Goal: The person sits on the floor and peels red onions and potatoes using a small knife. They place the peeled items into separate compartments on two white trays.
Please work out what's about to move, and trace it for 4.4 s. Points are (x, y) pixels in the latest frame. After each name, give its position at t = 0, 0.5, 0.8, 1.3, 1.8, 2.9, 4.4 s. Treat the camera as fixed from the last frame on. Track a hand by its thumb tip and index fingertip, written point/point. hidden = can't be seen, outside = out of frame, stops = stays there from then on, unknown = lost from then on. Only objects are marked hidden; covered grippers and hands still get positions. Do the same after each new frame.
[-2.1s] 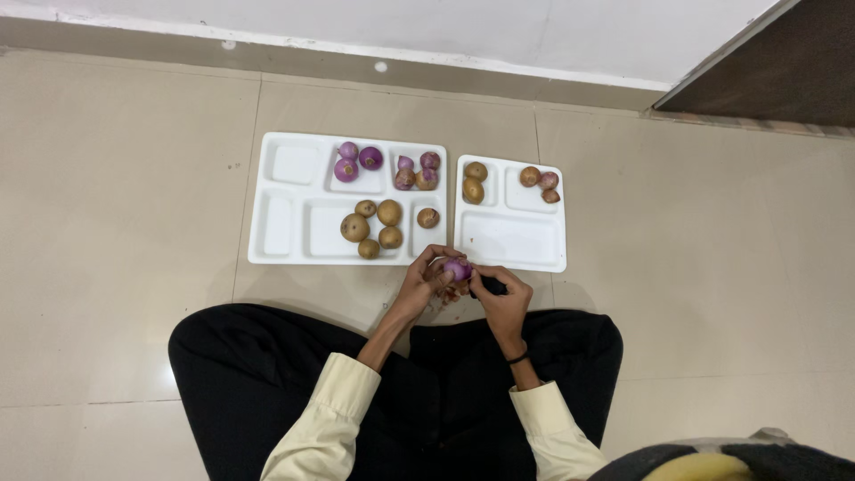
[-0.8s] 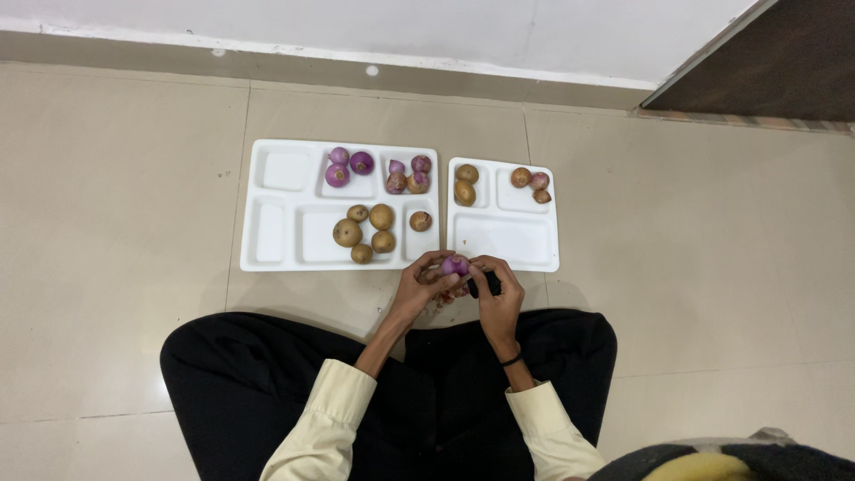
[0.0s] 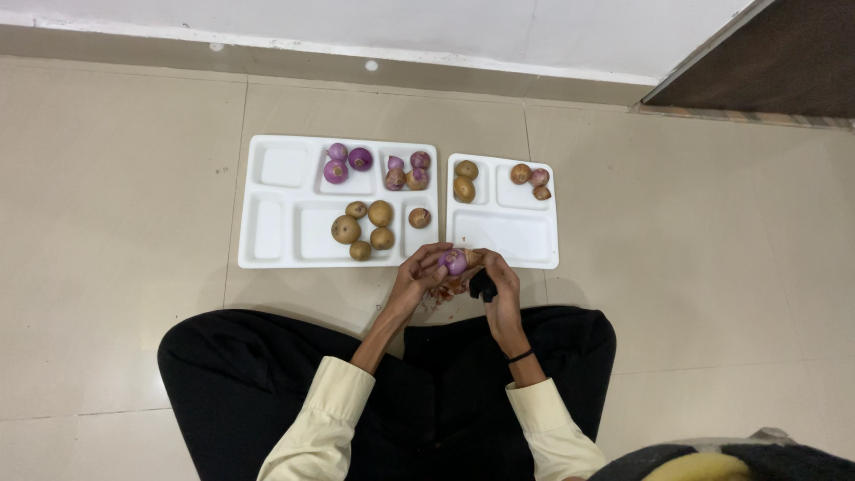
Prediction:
purple peeled onion: (453, 262) (453, 261) (452, 264) (448, 263) (436, 248) (449, 265) (451, 262)
left hand: (449, 267)/(452, 246) (444, 267)/(456, 247) (439, 268)/(454, 249) (428, 249)/(456, 255) (416, 241)/(448, 248) (432, 252)/(462, 261) (433, 251)/(460, 268)
right hand: (488, 255)/(470, 254) (479, 259)/(473, 256) (479, 257)/(469, 258) (477, 260)/(465, 260) (468, 270)/(463, 269) (452, 282)/(464, 260) (459, 274)/(468, 258)

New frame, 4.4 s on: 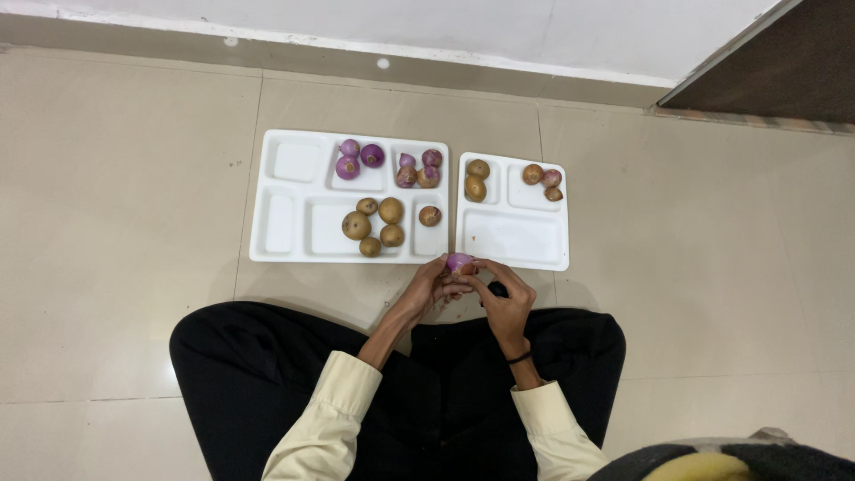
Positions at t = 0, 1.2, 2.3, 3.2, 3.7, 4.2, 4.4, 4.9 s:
purple peeled onion: (460, 263) (459, 260) (462, 261) (458, 261) (441, 248) (427, 245) (435, 246) (463, 262)
left hand: (442, 252)/(468, 269) (442, 251)/(466, 270) (452, 263)/(458, 260) (450, 262)/(455, 241) (432, 254)/(441, 234) (405, 239)/(438, 240) (418, 240)/(443, 238) (460, 273)/(462, 258)
right hand: (468, 275)/(477, 259) (469, 274)/(474, 256) (470, 270)/(476, 257) (468, 271)/(473, 245) (461, 277)/(461, 267) (461, 282)/(467, 270) (454, 286)/(455, 276) (450, 285)/(465, 242)

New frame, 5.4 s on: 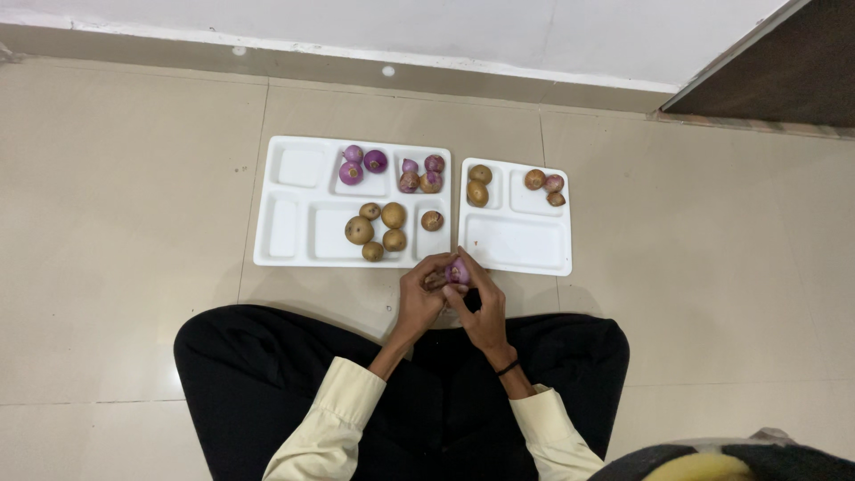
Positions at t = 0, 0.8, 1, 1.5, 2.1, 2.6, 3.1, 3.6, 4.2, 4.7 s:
small black peeling tool: (472, 298) (495, 266) (478, 268) (475, 272) (484, 276) (478, 276) (472, 270) (465, 272) (471, 271) (462, 277)
left hand: (459, 288)/(457, 258) (472, 290)/(469, 258) (465, 285)/(464, 249) (461, 281)/(456, 253) (467, 293)/(473, 264) (463, 280)/(460, 250) (460, 276)/(457, 260) (460, 285)/(466, 259) (466, 297)/(456, 244) (462, 293)/(457, 243)
right hand: (446, 288)/(462, 250) (487, 272)/(500, 253) (470, 277)/(477, 251) (480, 275)/(482, 259) (493, 276)/(485, 259) (476, 278)/(476, 258) (476, 275)/(477, 259) (463, 285)/(457, 274) (475, 271)/(474, 260) (464, 282)/(458, 269)

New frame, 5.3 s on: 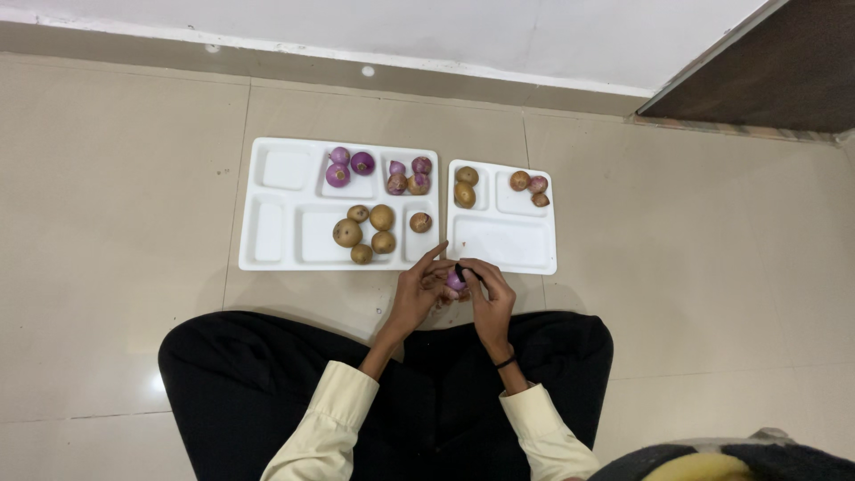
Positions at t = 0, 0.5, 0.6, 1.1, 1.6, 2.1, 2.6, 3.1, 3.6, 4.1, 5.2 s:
purple peeled onion: (456, 279) (453, 268) (453, 268) (447, 264) (447, 262) (449, 265) (443, 265) (449, 273) (446, 264) stops
left hand: (453, 292)/(446, 240) (452, 283)/(446, 242) (455, 281)/(455, 252) (445, 274)/(441, 257) (443, 273)/(438, 261) (441, 269)/(451, 248) (428, 260)/(451, 254) (442, 268)/(455, 258) (433, 264)/(444, 250) (438, 270)/(442, 256) (436, 259)/(449, 250)
right hand: (464, 272)/(462, 261) (462, 282)/(458, 270) (464, 279)/(459, 268) (461, 283)/(463, 270) (460, 285)/(459, 272) (461, 279)/(466, 265) (449, 287)/(444, 277) (466, 266)/(465, 256) (463, 273)/(463, 262) (468, 278)/(466, 264) (455, 280)/(460, 269)

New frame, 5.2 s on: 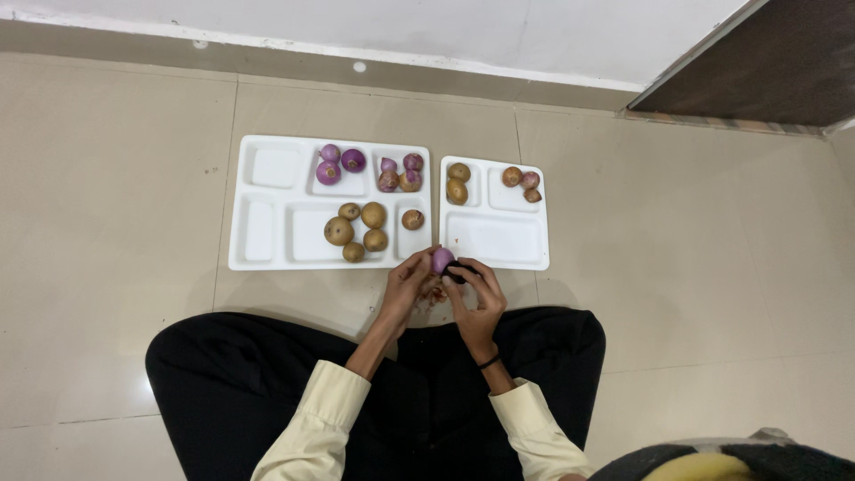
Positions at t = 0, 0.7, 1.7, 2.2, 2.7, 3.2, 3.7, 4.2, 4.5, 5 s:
purple peeled onion: (442, 261) (444, 264) (450, 270) (434, 255) (440, 260) (430, 251) (361, 188) (365, 187) (365, 180) (365, 180)
small black peeling tool: (456, 271) (461, 265) (460, 262) (441, 272) (459, 267) (453, 269) (459, 268) (461, 265) (463, 264) (513, 252)
left hand: (428, 257)/(441, 247) (436, 265)/(444, 248) (443, 276)/(448, 257) (422, 263)/(428, 248) (429, 262)/(440, 247) (434, 267)/(417, 237) (375, 200)/(339, 161) (352, 199)/(347, 170) (349, 198)/(349, 167) (381, 211)/(384, 192)
right hand: (447, 278)/(452, 267) (462, 267)/(461, 255) (460, 263)/(462, 251) (444, 276)/(446, 265) (459, 271)/(459, 262) (454, 271)/(455, 262) (460, 270)/(460, 260) (462, 268)/(462, 258) (465, 266)/(465, 256) (520, 250)/(520, 241)

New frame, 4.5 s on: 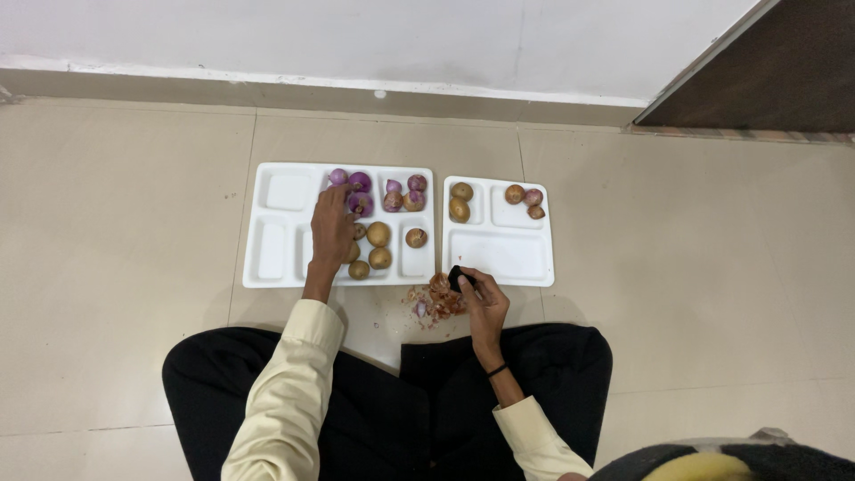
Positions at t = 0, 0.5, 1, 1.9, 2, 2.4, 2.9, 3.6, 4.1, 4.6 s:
small black peeling tool: (460, 278) (509, 266) (503, 263) (468, 273) (463, 277) (450, 283) (437, 297) (432, 307) (438, 297) (420, 298)
oval brown potato: (458, 210) (458, 210) (454, 229) (443, 274) (445, 275) (443, 279) (429, 300) (427, 296) (428, 299) (420, 300)
left hand: (350, 216)/(350, 188) (380, 228)/(383, 210) (475, 219)/(462, 190) (450, 289)/(449, 255) (447, 288)/(449, 255) (439, 299)/(446, 264) (427, 316)/(432, 281) (425, 313)/(425, 281) stops
right hand: (461, 280)/(462, 270) (515, 263)/(515, 255) (511, 261)/(511, 253) (470, 280)/(471, 267) (460, 286)/(461, 272) (451, 292)/(446, 280) (444, 300)/(438, 287) (435, 315)/(432, 305) (445, 303)/(438, 290) (427, 304)/(417, 293)

